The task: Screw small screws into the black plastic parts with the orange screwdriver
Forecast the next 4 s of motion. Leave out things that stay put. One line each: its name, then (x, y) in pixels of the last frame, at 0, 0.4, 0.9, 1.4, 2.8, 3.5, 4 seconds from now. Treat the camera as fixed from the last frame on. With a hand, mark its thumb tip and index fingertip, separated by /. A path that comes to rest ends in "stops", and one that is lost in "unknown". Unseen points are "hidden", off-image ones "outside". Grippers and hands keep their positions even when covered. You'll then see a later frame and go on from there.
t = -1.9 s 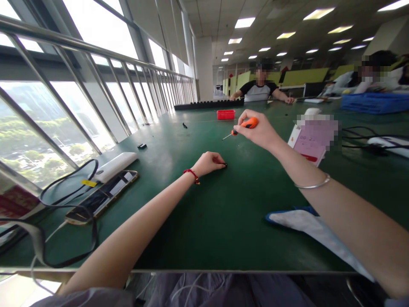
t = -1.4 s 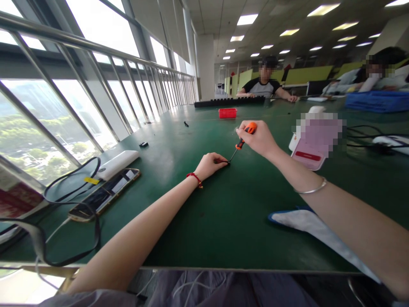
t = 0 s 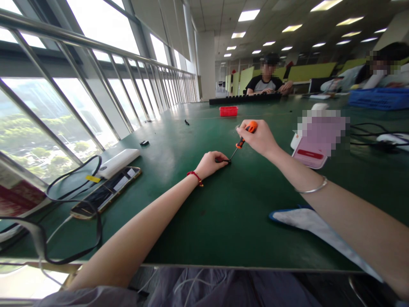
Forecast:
right hand: (238, 131)/(244, 138) (236, 132)/(242, 132) (233, 130)/(240, 131) (240, 128)/(242, 128) (237, 128)/(240, 129) stops

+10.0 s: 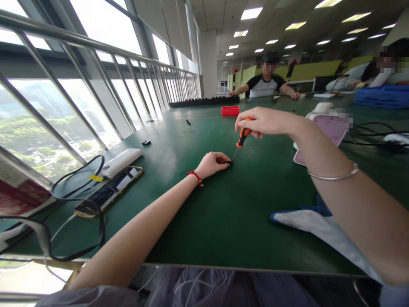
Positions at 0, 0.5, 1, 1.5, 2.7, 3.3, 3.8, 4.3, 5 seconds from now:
right hand: (236, 126)/(239, 132) (234, 128)/(240, 134) (236, 128)/(238, 131) (233, 128)/(237, 132) (233, 129)/(237, 129) (235, 127)/(241, 129) (233, 129)/(238, 129) (236, 129)/(238, 128) (233, 135)/(234, 136)

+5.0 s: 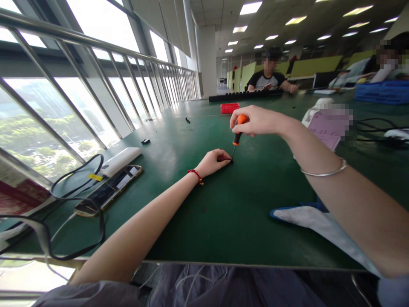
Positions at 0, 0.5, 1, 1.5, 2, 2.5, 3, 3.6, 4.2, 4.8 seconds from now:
orange and black screwdriver: (238, 136) (244, 121) (236, 156) (237, 157) (238, 155) (240, 156) (239, 156) (239, 155) (239, 156) (243, 148)
small black plastic part: (230, 159) (229, 160) (230, 159) (230, 159) (231, 160) (198, 142) (160, 155) (159, 154) (159, 154) (201, 145)
left hand: (230, 162)/(231, 162) (228, 162)/(230, 161) (228, 161)/(230, 160) (230, 161)/(230, 161) (229, 162)/(230, 161) (200, 147)/(199, 146) (161, 153)/(159, 152) (158, 152)/(155, 151) (159, 153)/(155, 152) (201, 147)/(200, 147)
right hand: (232, 132)/(233, 133) (235, 127)/(236, 130) (235, 162)/(233, 159) (235, 162)/(233, 160) (237, 162)/(234, 159) (238, 162)/(235, 160) (238, 163)/(236, 161) (238, 163)/(235, 161) (238, 163)/(235, 161) (240, 153)/(237, 148)

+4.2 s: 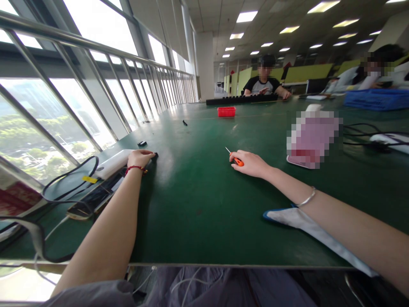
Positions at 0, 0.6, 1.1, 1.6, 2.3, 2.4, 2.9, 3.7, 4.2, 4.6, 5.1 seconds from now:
orange and black screwdriver: (235, 159) (238, 151) (249, 149) (246, 153) (244, 146) (244, 144) (234, 135) stops
small black plastic part: (155, 156) (198, 148) (225, 162) stops
left hand: (155, 155)/(152, 155) (198, 150)/(197, 150) (223, 165)/(227, 163) (221, 166)/(227, 163) (223, 165)/(228, 164) stops
right hand: (233, 165)/(231, 163) (235, 156)/(233, 151) (246, 142)/(254, 150) (241, 147)/(249, 154) (243, 146)/(249, 134) (243, 143)/(247, 131) (230, 126)/(234, 128) (228, 127)/(233, 130) stops

